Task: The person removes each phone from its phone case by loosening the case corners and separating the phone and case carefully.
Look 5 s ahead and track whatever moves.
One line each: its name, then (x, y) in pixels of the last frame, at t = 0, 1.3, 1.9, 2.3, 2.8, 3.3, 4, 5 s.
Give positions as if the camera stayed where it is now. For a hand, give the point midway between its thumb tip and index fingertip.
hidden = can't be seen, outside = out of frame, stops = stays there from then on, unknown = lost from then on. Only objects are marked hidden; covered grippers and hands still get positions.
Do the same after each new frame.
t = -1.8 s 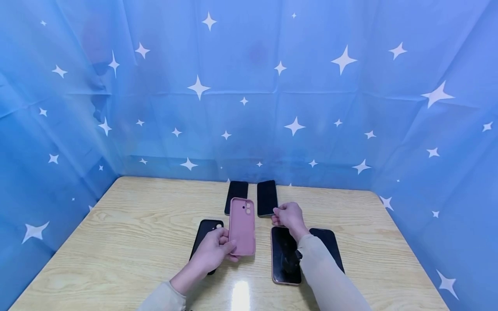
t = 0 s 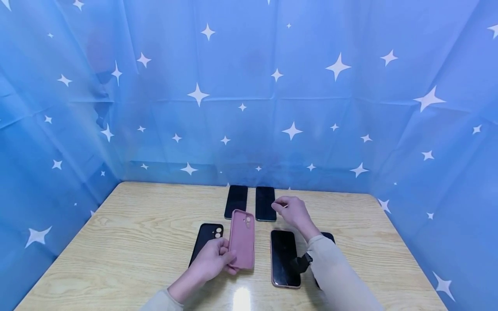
pink phone case: (242, 239) (245, 250) stops
left hand: (242, 254) (234, 267) (234, 271) (239, 262) (263, 259) (282, 260) (293, 266) (293, 266)
right hand: (279, 204) (276, 215) (279, 215) (284, 214) (290, 215) (296, 220) (302, 225) (305, 226)

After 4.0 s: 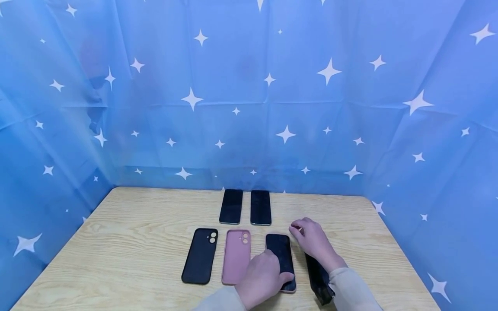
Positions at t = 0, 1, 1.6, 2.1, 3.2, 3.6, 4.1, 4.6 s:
pink phone case: (282, 260) (282, 260) (279, 254) (270, 233) stops
black smartphone: (282, 258) (282, 258) (280, 254) (270, 233) stops
left hand: (288, 270) (288, 269) (279, 255) (268, 237) (267, 241) (268, 243) (268, 242) (267, 238)
right hand: (296, 228) (300, 229) (299, 226) (296, 217) (287, 209) (290, 212) (294, 212) (289, 210)

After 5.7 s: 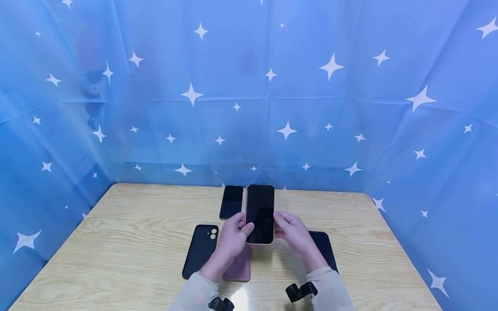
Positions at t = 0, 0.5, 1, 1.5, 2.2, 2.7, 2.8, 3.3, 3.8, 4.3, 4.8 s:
pink phone case: (259, 216) (254, 209) (254, 208) (256, 209) (257, 211) (258, 214) (258, 214) (257, 214) (248, 208) (247, 207) (254, 214)
black smartphone: (260, 214) (255, 209) (255, 207) (258, 207) (258, 210) (260, 212) (260, 212) (258, 213) (262, 214) (263, 213) (275, 210)
right hand: (276, 217) (272, 228) (273, 226) (275, 225) (275, 231) (279, 231) (279, 230) (276, 226) (275, 233) (278, 230) (293, 224)

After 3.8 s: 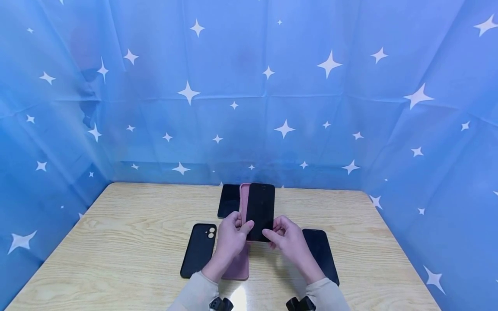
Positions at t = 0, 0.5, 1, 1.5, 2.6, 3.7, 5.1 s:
pink phone case: (246, 206) (245, 206) (252, 213) (259, 219) (264, 231) (268, 239) (269, 242)
black smartphone: (260, 213) (261, 212) (273, 209) (283, 201) (293, 196) (291, 201) (289, 203)
left hand: (256, 223) (258, 223) (257, 221) (259, 227) (263, 242) (268, 247) (269, 250)
right hand: (273, 231) (276, 228) (291, 223) (300, 215) (311, 208) (308, 211) (307, 214)

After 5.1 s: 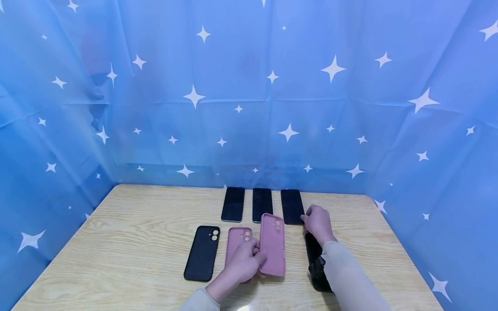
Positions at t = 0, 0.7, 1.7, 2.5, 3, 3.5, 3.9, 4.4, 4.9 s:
pink phone case: (272, 244) (278, 255) (279, 261) stops
smartphone in black case: (316, 259) (316, 259) (316, 259) (316, 259) (316, 259) (316, 259) (327, 258) (332, 260) (322, 253)
left hand: (272, 253) (278, 263) (276, 261) (314, 272) (326, 280) (332, 271) stops
right hand: (311, 217) (313, 212) (317, 218) (336, 225) (341, 228) (345, 227) (346, 227) (349, 227) (349, 224)

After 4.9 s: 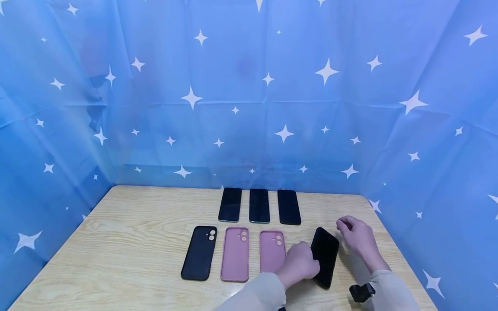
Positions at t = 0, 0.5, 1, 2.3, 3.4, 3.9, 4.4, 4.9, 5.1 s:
smartphone in black case: (316, 248) (306, 241) (296, 235) (282, 232) (280, 231) (269, 221) (258, 212) stops
right hand: (344, 223) (334, 220) (320, 218) (305, 208) (299, 209) (289, 213) (277, 232) stops

